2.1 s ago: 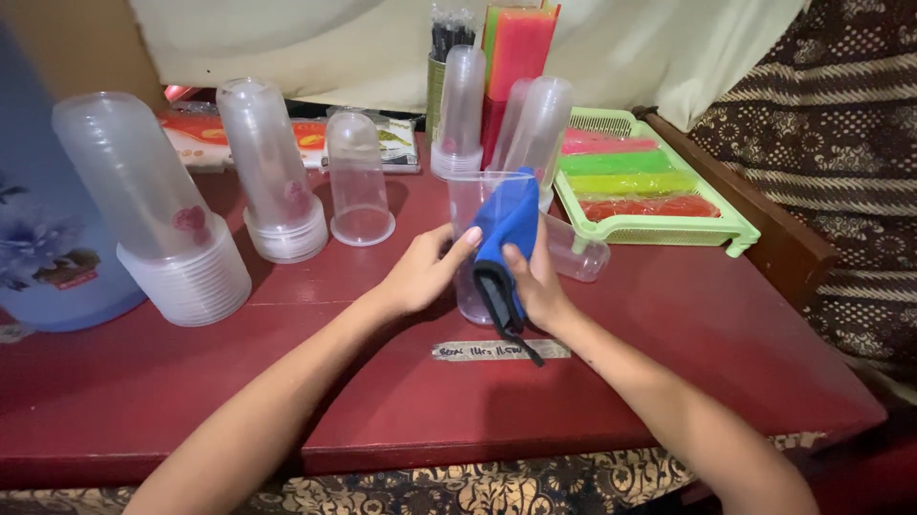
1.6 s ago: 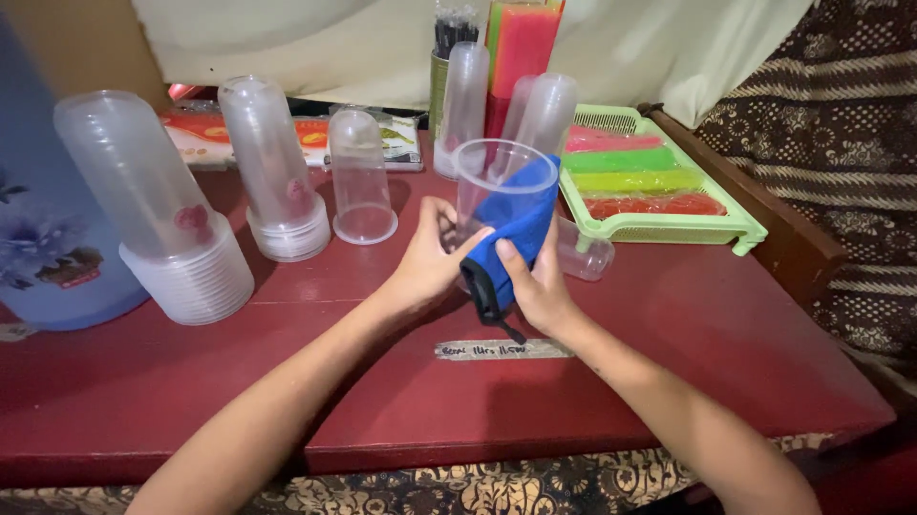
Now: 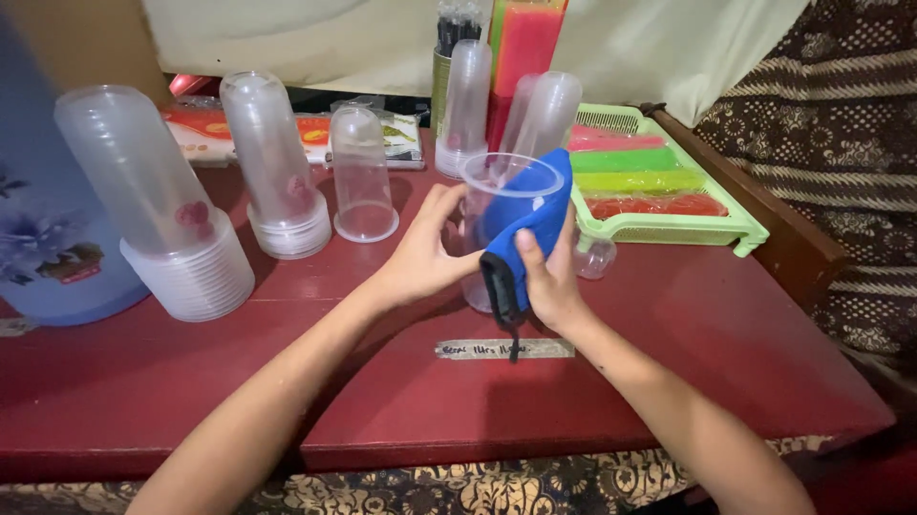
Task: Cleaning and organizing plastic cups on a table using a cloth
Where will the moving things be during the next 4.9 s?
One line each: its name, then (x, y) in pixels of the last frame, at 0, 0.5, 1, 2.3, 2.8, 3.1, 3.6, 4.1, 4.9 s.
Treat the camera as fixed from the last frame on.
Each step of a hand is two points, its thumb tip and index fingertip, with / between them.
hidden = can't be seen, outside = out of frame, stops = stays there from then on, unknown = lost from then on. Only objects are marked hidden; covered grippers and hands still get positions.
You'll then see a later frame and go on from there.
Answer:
clear plastic cup with white sticker: (502, 229) (498, 230) (495, 237) (474, 220) (470, 236) (464, 233) (431, 192) (393, 186) (356, 154)
blue cloth with black trim: (524, 229) (525, 226) (527, 225) (632, 193) (507, 244) (505, 230) (446, 284) (434, 287) (537, 282)
left hand: (495, 244)/(481, 191) (485, 228)/(458, 157) (481, 222)/(472, 174) (491, 246)/(485, 170) (484, 265)/(478, 197) (459, 214)/(463, 178) (380, 176)/(440, 177) (346, 171)/(408, 172) (282, 134)/(364, 126)
right hand: (520, 233)/(560, 186) (514, 230)/(556, 182) (520, 229)/(563, 186) (624, 210)/(648, 188) (489, 276)/(499, 190) (478, 291)/(476, 216) (437, 354)/(404, 317) (441, 351)/(398, 323) (585, 270)/(515, 242)

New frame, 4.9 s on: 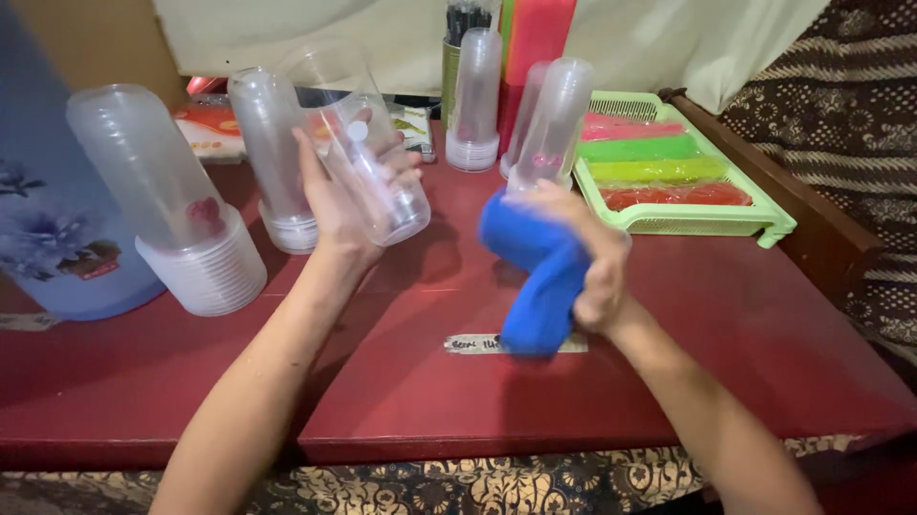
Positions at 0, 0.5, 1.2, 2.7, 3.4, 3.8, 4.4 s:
clear plastic cup with white sticker: (360, 146) (440, 180) (501, 177) (325, 87) (334, 107) (337, 102) (370, 105)
blue cloth with black trim: (542, 272) (475, 365) stops
left hand: (285, 128)/(368, 117) (384, 149)/(415, 147) (459, 211)/(426, 115) (366, 144)/(323, 109) (376, 160)/(325, 129) (378, 159)/(323, 131) (383, 162)/(328, 119)
right hand: (590, 259)/(520, 231) (459, 276)/(502, 187) (549, 195)/(560, 174) (486, 236)/(480, 196) (384, 215)/(421, 161) (392, 223)/(419, 175) (397, 240)/(408, 185)

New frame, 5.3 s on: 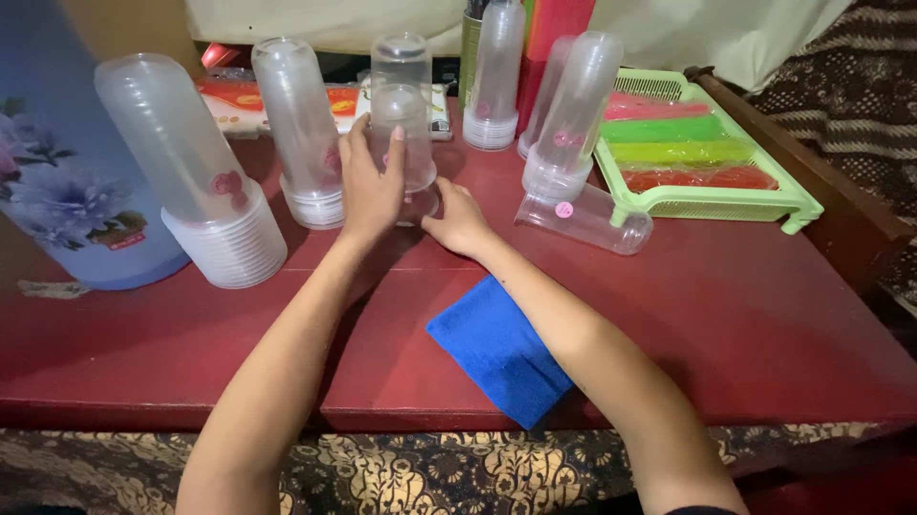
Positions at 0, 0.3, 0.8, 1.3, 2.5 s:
clear plastic cup with white sticker: (403, 112) (402, 126) (401, 144) stops
left hand: (402, 130)/(371, 119) (395, 126)/(373, 125) (403, 130)/(371, 126) (406, 134)/(372, 132) (406, 140)/(373, 140)

